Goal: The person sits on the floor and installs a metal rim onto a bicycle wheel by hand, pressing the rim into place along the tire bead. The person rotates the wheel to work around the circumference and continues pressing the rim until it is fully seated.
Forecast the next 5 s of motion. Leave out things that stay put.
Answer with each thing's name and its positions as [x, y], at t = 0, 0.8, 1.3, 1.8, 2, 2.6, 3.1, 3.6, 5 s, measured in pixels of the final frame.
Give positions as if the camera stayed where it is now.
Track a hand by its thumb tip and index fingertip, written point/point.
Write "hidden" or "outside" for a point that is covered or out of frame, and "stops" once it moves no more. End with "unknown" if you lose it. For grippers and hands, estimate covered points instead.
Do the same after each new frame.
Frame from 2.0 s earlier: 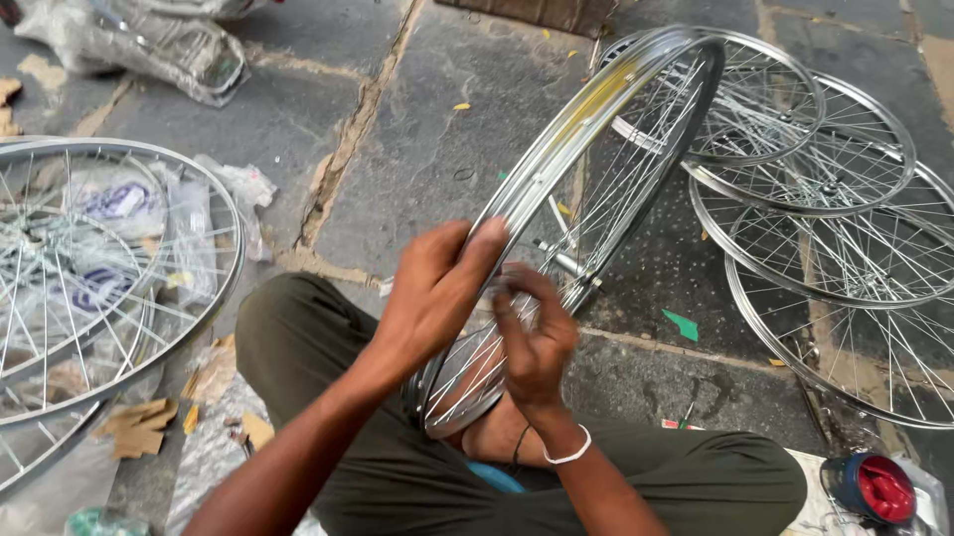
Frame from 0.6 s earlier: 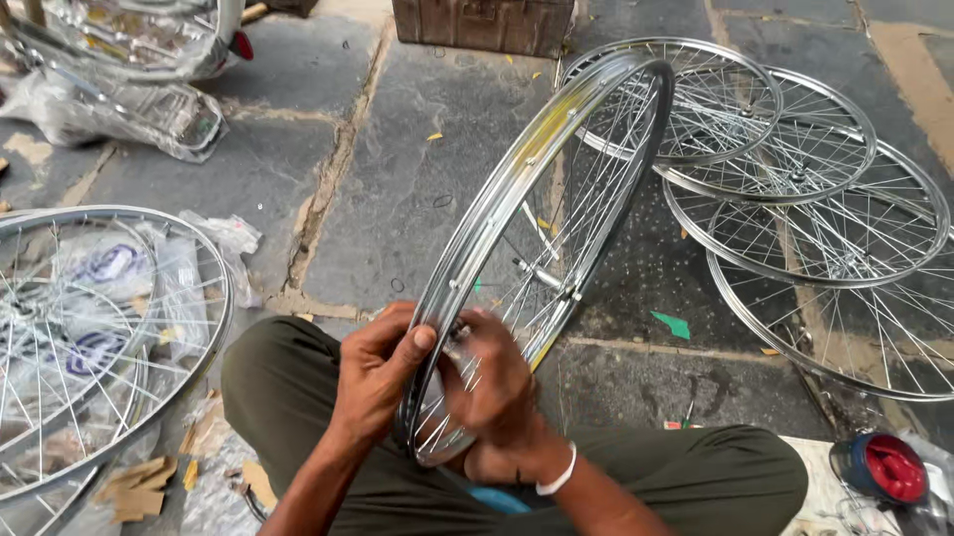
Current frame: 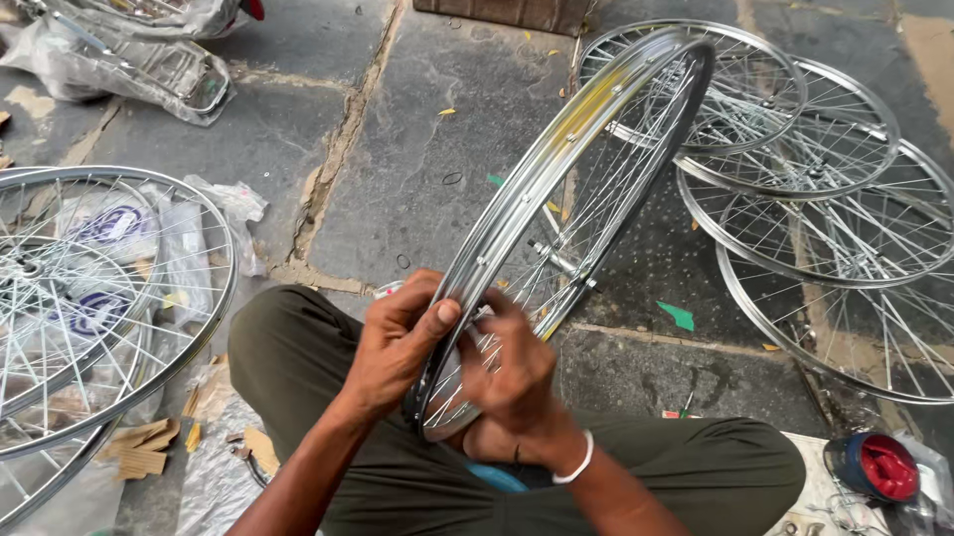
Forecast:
left hand: [461, 316]/[469, 312] [455, 310]/[460, 309] [465, 306]/[473, 326] [451, 297]/[461, 296] [455, 300]/[463, 300] [450, 305]/[454, 308] [461, 294]/[466, 308] [439, 304]/[429, 324] [440, 297]/[438, 298]
right hand: [462, 329]/[485, 318] [474, 350]/[466, 313] [458, 348]/[472, 335] [472, 340]/[487, 329] [482, 337]/[510, 318] [464, 337]/[456, 300] [468, 333]/[488, 307] [471, 348]/[462, 292] [455, 317]/[462, 284]

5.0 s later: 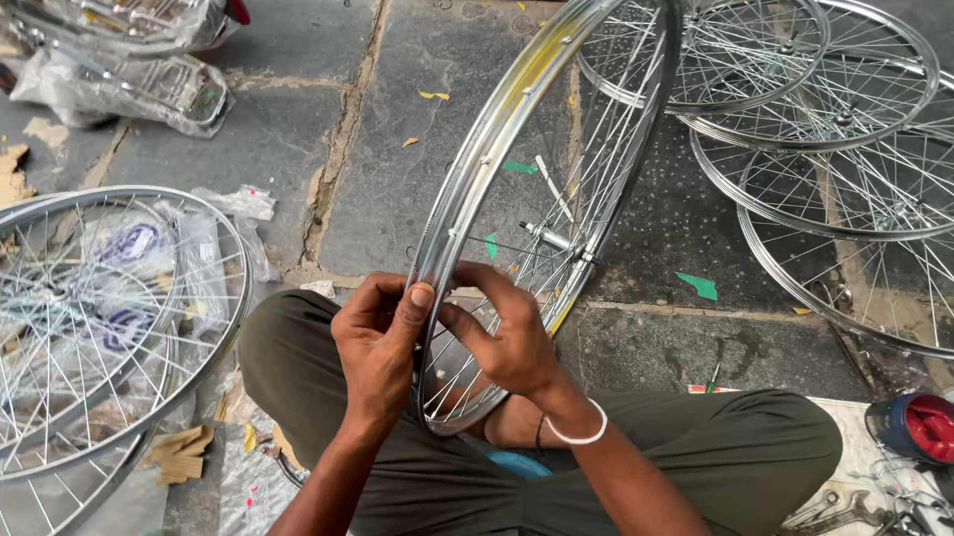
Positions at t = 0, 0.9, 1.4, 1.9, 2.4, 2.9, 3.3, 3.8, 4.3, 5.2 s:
chrome spoked bicycle wheel: [553, 217] [558, 223] [561, 230] [558, 214] [549, 230] [544, 238] [541, 229] [538, 235] [538, 241] [547, 240]
small round metal spoke wrench: hidden [474, 298] [485, 289] [495, 280] [483, 299] [472, 317] hidden hidden hidden [474, 309]
left hand: [423, 294]/[426, 294] [454, 298]/[461, 293] [455, 299]/[452, 298] [446, 288]/[427, 333] [439, 316]/[446, 316] [424, 268]/[436, 286] [415, 297]/[414, 324] [434, 300]/[440, 300] [444, 304]/[444, 291] [444, 280]/[442, 289]
right hand: [444, 312]/[449, 278] [460, 315]/[477, 298] [463, 316]/[479, 288] [497, 301]/[506, 275] [456, 344]/[453, 308] [472, 322]/[482, 301] [451, 325]/[447, 274] [452, 329]/[462, 294] [437, 316]/[459, 301] [462, 323]/[471, 299]

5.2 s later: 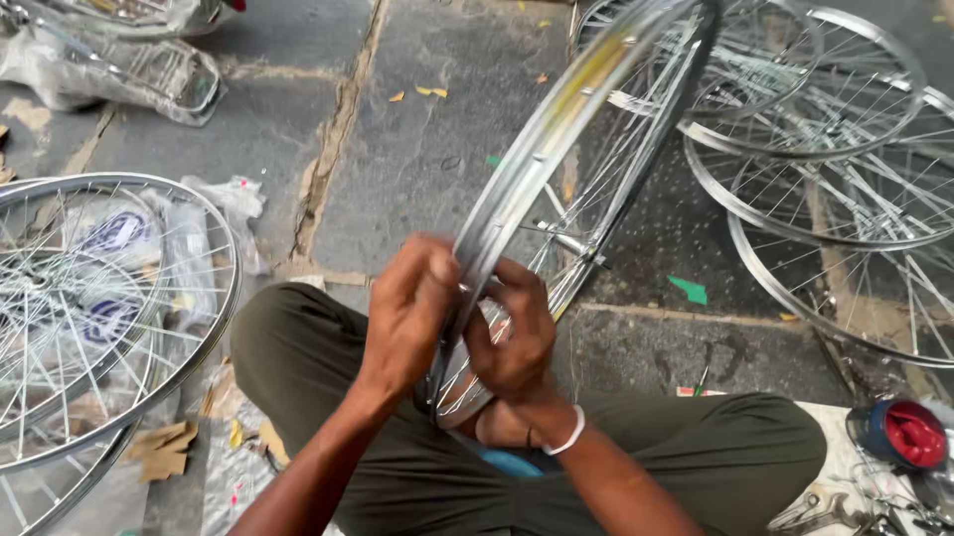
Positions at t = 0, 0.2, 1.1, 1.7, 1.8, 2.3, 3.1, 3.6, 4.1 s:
chrome spoked bicycle wheel: [568, 219] [547, 215] [567, 212] [562, 217] [563, 229] [589, 216] [572, 222] [570, 210] [572, 208]
small round metal spoke wrench: [486, 287] [527, 256] [505, 270] [491, 279] [498, 277] [528, 264] [479, 312] [475, 291] hidden
left hand: [458, 256]/[453, 264] [460, 208]/[447, 264] [461, 271]/[465, 273] [460, 276]/[469, 273] [458, 278]/[463, 275] [483, 254]/[457, 287] [456, 305]/[461, 295] [443, 284]/[442, 277] [446, 292]/[445, 282]
right hand: [472, 301]/[484, 276] [511, 268]/[548, 243] [476, 294]/[500, 266] [478, 288]/[497, 265] [480, 281]/[488, 267] [517, 278]/[531, 253] [464, 311]/[475, 298] [461, 299]/[481, 272] [466, 326]/[459, 273]

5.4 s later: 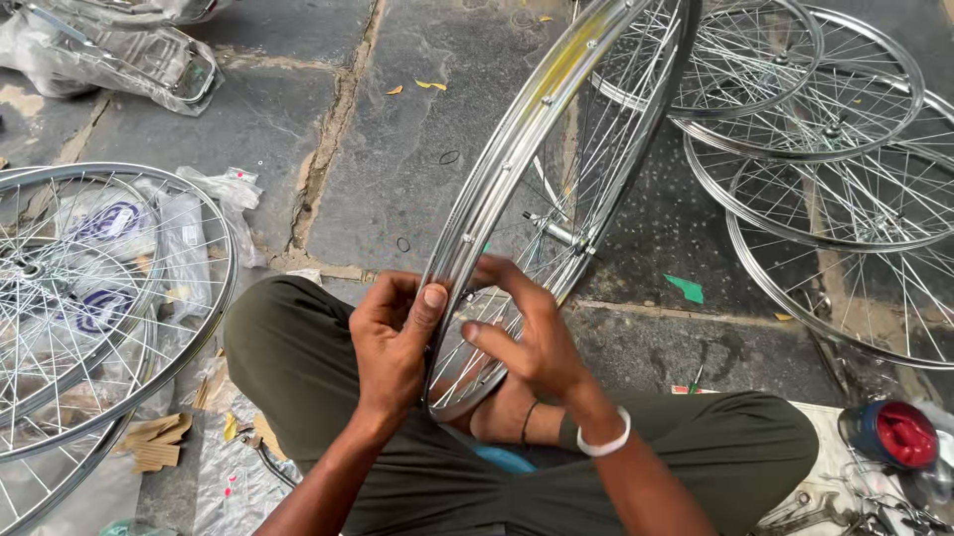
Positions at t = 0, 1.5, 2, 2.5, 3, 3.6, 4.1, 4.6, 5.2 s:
chrome spoked bicycle wheel: [560, 211] [558, 212] [553, 211] [527, 241] [546, 224] [546, 237] [553, 238] [563, 221] [552, 218]
small round metal spoke wrench: hidden [457, 299] [486, 289] [515, 278] [469, 291] [475, 295] [480, 298] [497, 271] [459, 277]
left hand: [437, 296]/[436, 310] [430, 285]/[432, 284] [434, 284]/[438, 282] [439, 242]/[430, 290] [436, 279]/[440, 280] [446, 271]/[458, 268] [452, 281]/[463, 285] [459, 256]/[431, 298] [427, 280]/[423, 269]
right hand: [474, 326]/[478, 271] [452, 320]/[437, 278] [452, 304]/[467, 274] [500, 277]/[525, 250] [471, 310]/[465, 275] [456, 294]/[475, 271] [464, 287]/[479, 281] [487, 285]/[506, 257] [459, 289]/[462, 264]

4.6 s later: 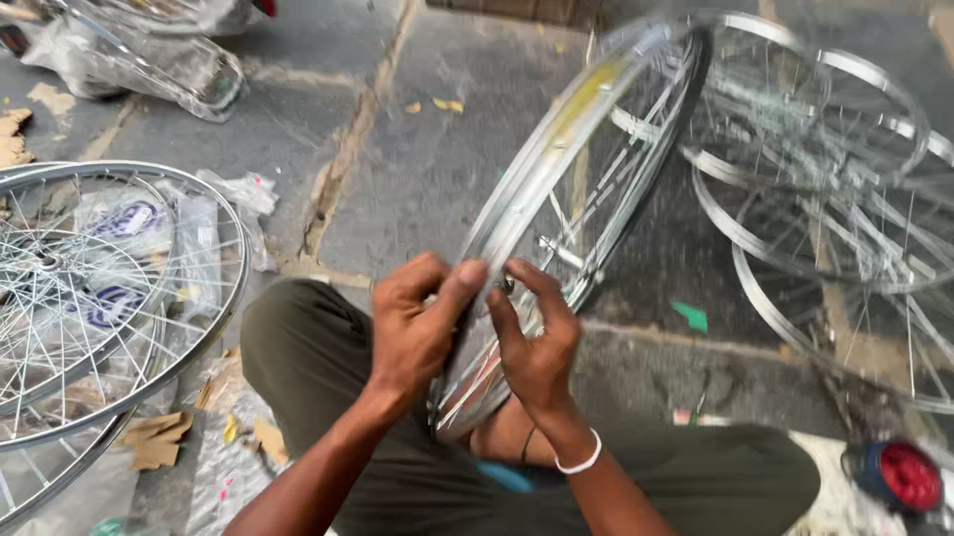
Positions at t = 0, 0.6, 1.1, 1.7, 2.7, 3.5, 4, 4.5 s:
chrome spoked bicycle wheel: [569, 235] [560, 234] [569, 236] [573, 238] [575, 255] [573, 239] [548, 241] [569, 235]
small round metal spoke wrench: [505, 281] [469, 286] hidden hidden hidden hidden [503, 297] [471, 299]
left hand: [470, 264]/[442, 302] [439, 285]/[436, 277] [448, 297]/[450, 303] [448, 294]/[446, 296] [467, 268]/[470, 287] [453, 309]/[457, 310] [441, 250]/[446, 284] [439, 295]/[440, 291]
right hand: [496, 294]/[514, 269] [468, 297]/[472, 273] [453, 327]/[452, 291] [465, 310]/[471, 286] [471, 329]/[489, 310] [478, 315]/[479, 293] [495, 306]/[508, 293] [457, 325]/[448, 302]

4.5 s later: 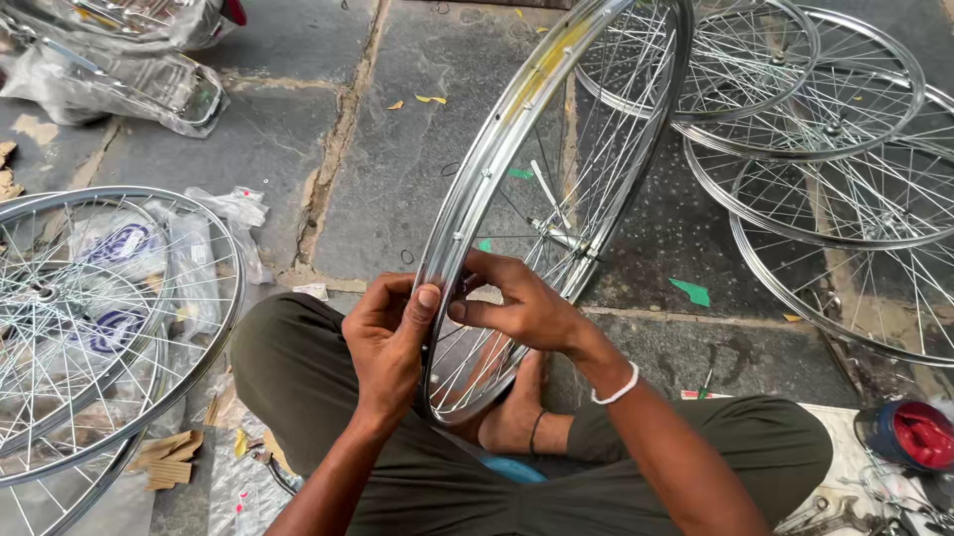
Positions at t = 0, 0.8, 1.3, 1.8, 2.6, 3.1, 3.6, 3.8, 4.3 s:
small round metal spoke wrench: [461, 290] [476, 281] [486, 275] hidden hidden [504, 264] [459, 300] hidden hidden
left hand: [425, 290]/[428, 284] [438, 283]/[447, 284] [445, 272]/[435, 303] [451, 286]/[456, 285] [455, 287]/[460, 283] [457, 236]/[432, 282] [432, 294]/[434, 293] [439, 296]/[438, 297] [454, 300]/[459, 301]
right hand: [448, 319]/[437, 295] [455, 313]/[475, 284] [483, 290]/[483, 255] [472, 298]/[486, 280] [461, 284]/[478, 275] [498, 284]/[526, 256] [448, 322]/[441, 278] [453, 334]/[434, 295] [467, 329]/[482, 296]

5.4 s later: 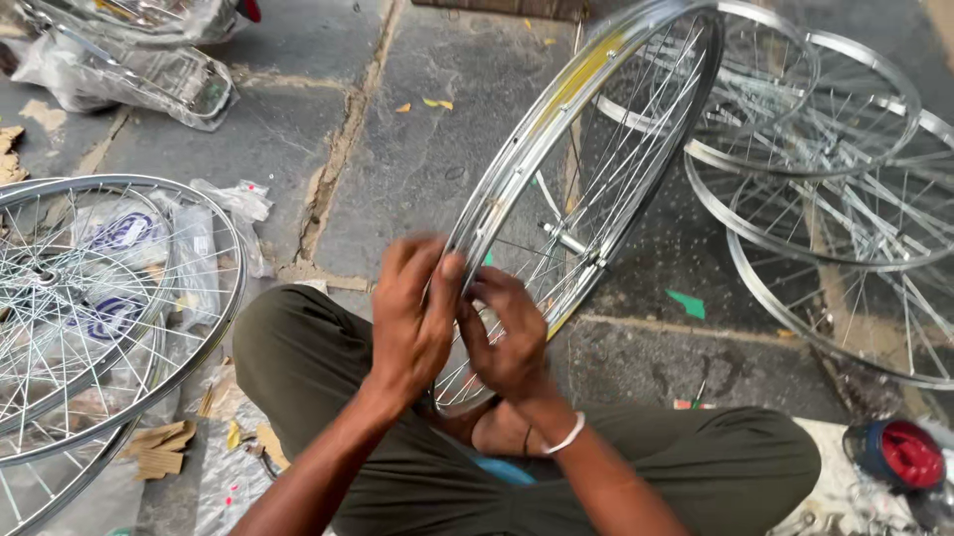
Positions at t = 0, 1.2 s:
left hand: [449, 252]/[449, 253] [435, 278]/[443, 286]

